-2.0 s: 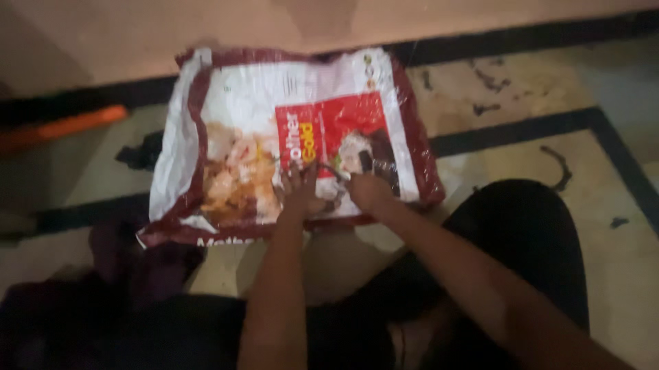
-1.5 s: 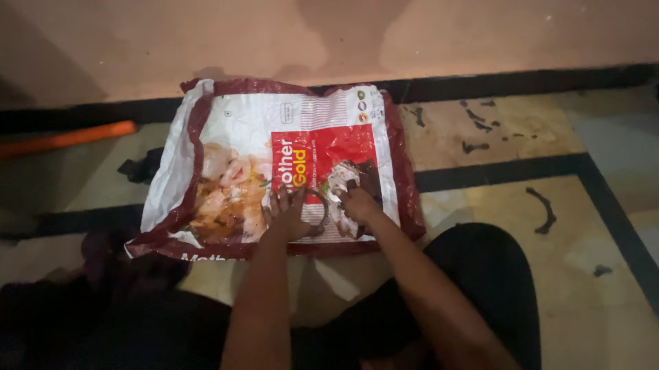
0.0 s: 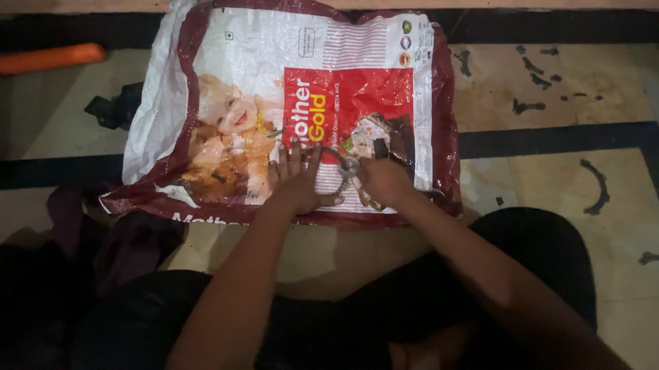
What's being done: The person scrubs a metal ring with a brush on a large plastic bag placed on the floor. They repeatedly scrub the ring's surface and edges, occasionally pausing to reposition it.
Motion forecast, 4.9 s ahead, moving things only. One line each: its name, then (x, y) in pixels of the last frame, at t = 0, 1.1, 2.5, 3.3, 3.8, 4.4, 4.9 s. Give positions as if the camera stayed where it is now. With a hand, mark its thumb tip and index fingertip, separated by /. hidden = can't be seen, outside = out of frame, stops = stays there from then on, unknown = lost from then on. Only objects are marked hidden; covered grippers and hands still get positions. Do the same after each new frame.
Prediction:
metal wrench: (389, 180) (394, 172) (389, 160) (392, 177) (398, 178) stops
left hand: (341, 204)/(318, 143) (335, 181)/(319, 125) (342, 193)/(322, 124) stops
right hand: (362, 173)/(365, 173) (362, 155)/(369, 160) (358, 154)/(356, 148) (353, 167)/(362, 169) (361, 158)/(364, 162) (360, 157)/(369, 167) (357, 159)/(371, 164)

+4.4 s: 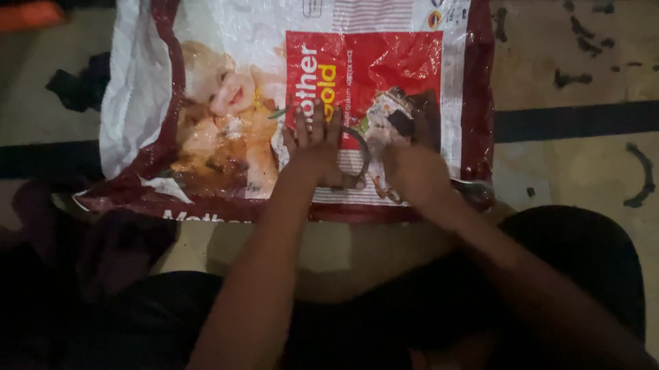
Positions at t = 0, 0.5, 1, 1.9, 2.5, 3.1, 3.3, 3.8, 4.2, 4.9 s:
metal wrench: (428, 171) (429, 171) (425, 168) (416, 161) (420, 175) (420, 175) (417, 162) (426, 163) (421, 179) (423, 163)

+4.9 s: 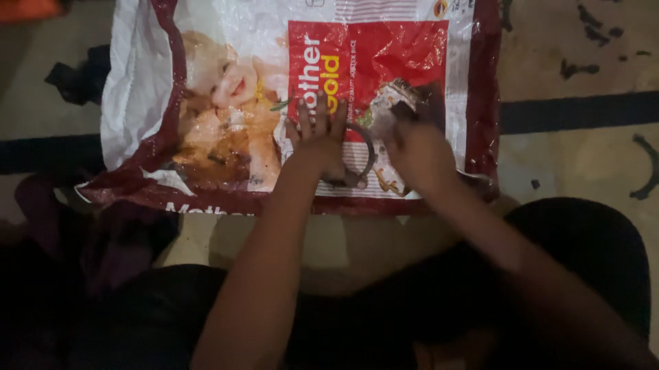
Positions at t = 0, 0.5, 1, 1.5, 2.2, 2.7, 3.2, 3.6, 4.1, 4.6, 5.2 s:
metal wrench: (428, 156) (431, 172) (425, 152) (426, 147) (430, 134) (434, 140) (431, 163) (428, 166) (437, 161) (427, 139) (428, 164)
right hand: (375, 146)/(393, 159) (385, 148)/(398, 155) (386, 132)/(393, 138) (383, 140)/(387, 146) (395, 114)/(401, 122) (393, 123)/(399, 130) (383, 137)/(395, 149) (383, 138)/(400, 143) (382, 137)/(395, 146) (391, 119)/(396, 134) (371, 137)/(390, 148)

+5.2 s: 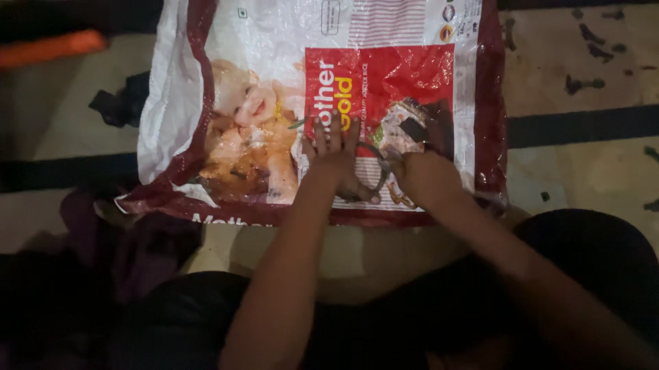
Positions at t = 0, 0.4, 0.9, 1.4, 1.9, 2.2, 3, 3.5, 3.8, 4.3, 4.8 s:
metal wrench: (441, 180) (436, 185) (438, 179) (426, 169) (429, 162) (433, 159) (439, 153) (442, 183) (433, 160) (447, 185) (442, 189)
right hand: (385, 155)/(404, 165) (392, 162)/(404, 167) (396, 165)/(408, 170) (398, 154)/(404, 154) (404, 149)/(408, 157) (406, 146)/(410, 148) (408, 145)/(410, 135) (402, 175)/(410, 171) (400, 146)/(408, 153) (398, 175)/(411, 177) (394, 169)/(410, 174)

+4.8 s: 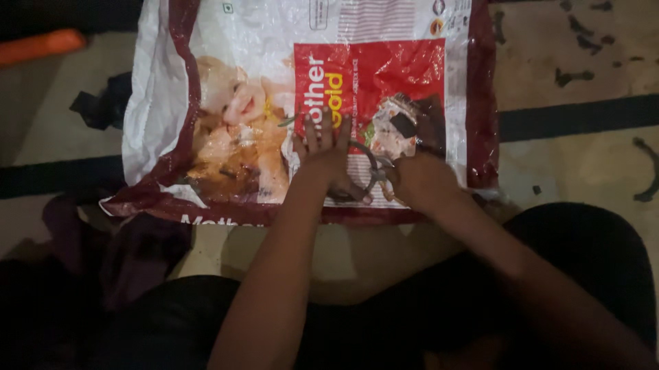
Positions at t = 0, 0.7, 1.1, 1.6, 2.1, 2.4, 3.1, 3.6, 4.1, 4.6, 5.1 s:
metal wrench: (435, 185) (438, 183) (437, 180) (434, 174) (428, 161) (432, 172) (425, 169) (420, 161) (428, 185) (437, 193) (423, 186)
left hand: (364, 201)/(346, 112) (366, 202)/(349, 114) (366, 200)/(350, 110) (365, 198)/(351, 110) (365, 200)/(347, 113) (368, 201)/(346, 115) (366, 196)/(344, 112) (363, 189)/(345, 111) (365, 196)/(346, 113) (366, 178)/(349, 106) (364, 195)/(343, 112)
right hand: (386, 165)/(403, 170) (390, 158)/(406, 169) (383, 158)/(401, 171) (377, 161)/(385, 157) (387, 147)/(397, 151) (392, 167)/(402, 167) (397, 159)/(400, 166) (395, 150)/(399, 150) (396, 182)/(402, 175) (390, 181)/(397, 172) (385, 169)/(392, 163)

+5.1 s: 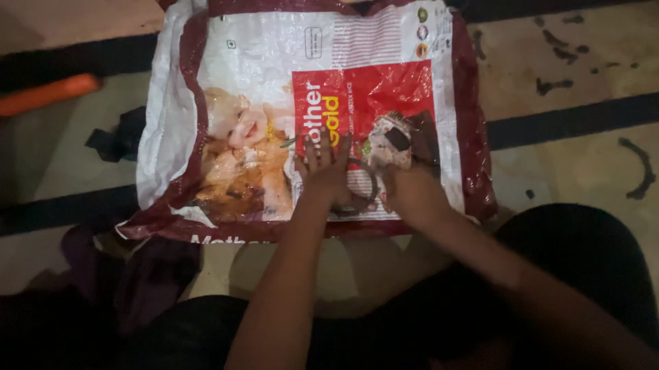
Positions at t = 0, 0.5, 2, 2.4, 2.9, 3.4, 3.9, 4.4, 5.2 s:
metal wrench: (422, 197) (425, 170) (432, 192) (418, 190) (420, 174) (427, 186) (424, 205) (433, 189) (426, 194)
right hand: (385, 183)/(391, 177) (392, 164)/(399, 163) (393, 190)/(403, 193) (375, 184)/(381, 177) (381, 166)/(395, 172) (384, 168)/(394, 172) (381, 187)/(389, 186) (379, 178)/(392, 179) (369, 178)/(384, 187)

